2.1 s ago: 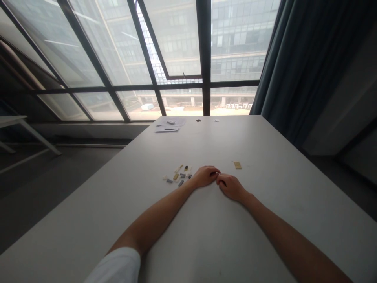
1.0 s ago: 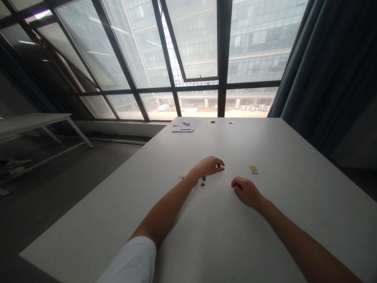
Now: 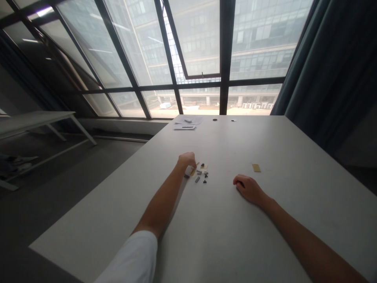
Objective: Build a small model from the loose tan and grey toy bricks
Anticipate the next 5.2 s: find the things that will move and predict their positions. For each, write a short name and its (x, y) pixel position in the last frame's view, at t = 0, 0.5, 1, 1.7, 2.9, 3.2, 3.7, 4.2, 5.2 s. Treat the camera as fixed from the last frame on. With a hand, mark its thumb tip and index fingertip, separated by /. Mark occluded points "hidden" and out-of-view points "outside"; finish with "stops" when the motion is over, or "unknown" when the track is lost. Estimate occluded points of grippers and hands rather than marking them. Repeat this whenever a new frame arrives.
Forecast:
small white toy brick: hidden (201, 163) (225, 177) (231, 180) (238, 175) stops
left hand: (196, 170)/(193, 163) (199, 165)/(198, 164) (224, 183)/(226, 179) (231, 184)/(229, 178) (235, 179)/(236, 172) stops
right hand: (239, 184)/(235, 186) (239, 184)/(235, 186) (242, 179)/(237, 181) (239, 181)/(236, 183) (242, 180)/(238, 173) stops

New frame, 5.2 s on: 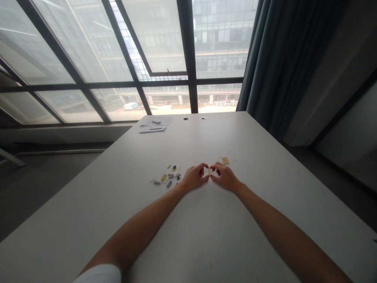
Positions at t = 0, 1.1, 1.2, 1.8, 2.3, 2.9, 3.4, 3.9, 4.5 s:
left hand: (207, 176)/(208, 169) (207, 172)/(209, 169) (208, 173)/(210, 169) (208, 172)/(209, 169) (206, 169)/(206, 167) (205, 169)/(206, 169) (205, 169)/(207, 169) (206, 170)/(207, 169) (205, 172)/(208, 167)

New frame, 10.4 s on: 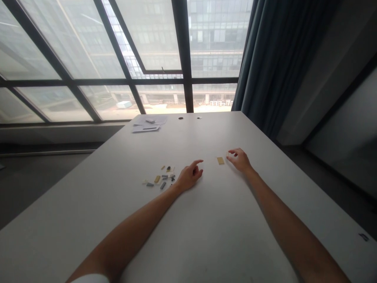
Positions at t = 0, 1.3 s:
right hand: (228, 156)/(229, 152) (227, 162)/(227, 161)

